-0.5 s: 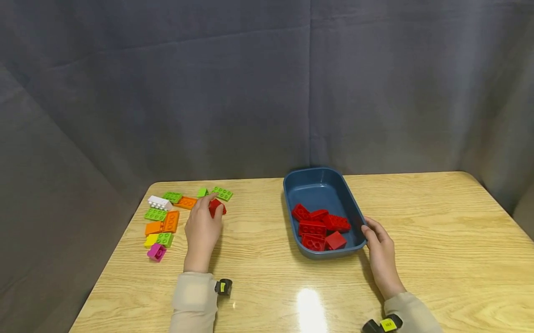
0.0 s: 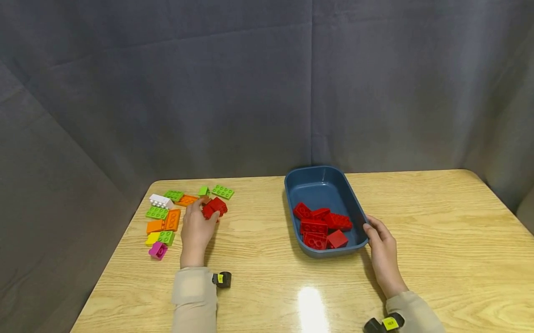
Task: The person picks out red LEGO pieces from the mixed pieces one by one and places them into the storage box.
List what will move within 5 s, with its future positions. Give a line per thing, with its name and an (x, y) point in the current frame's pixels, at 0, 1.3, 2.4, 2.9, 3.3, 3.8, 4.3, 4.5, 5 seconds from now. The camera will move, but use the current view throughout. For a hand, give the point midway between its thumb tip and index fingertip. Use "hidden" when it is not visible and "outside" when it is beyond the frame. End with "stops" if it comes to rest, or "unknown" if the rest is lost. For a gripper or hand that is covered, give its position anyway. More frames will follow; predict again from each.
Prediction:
red LEGO brick: (209, 211) (207, 208) (245, 203) (266, 205) (279, 206) (298, 215) stops
left hand: (216, 203) (214, 202) (251, 197) (272, 200) (285, 202) (302, 211) (307, 214) (306, 214) (301, 212)

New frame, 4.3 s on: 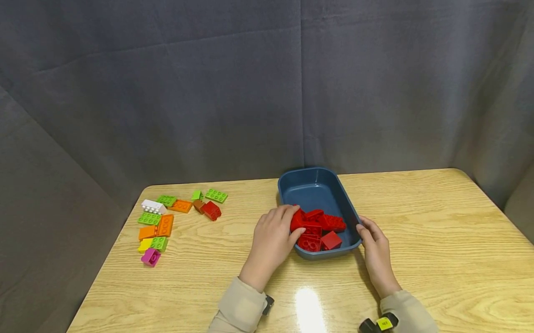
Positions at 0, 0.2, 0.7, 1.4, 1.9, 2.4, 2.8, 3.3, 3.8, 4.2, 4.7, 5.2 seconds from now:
red curved LEGO brick: (212, 211) (212, 211) (212, 211) (212, 211) (212, 211) (213, 210) (214, 210) (215, 211) (223, 205) (231, 201) (246, 199) (265, 197)
left hand: (301, 216) (300, 216) (295, 214) (277, 204) (248, 202) (226, 201) (218, 205) (219, 207) (228, 202) (236, 198) (250, 197) (267, 195)

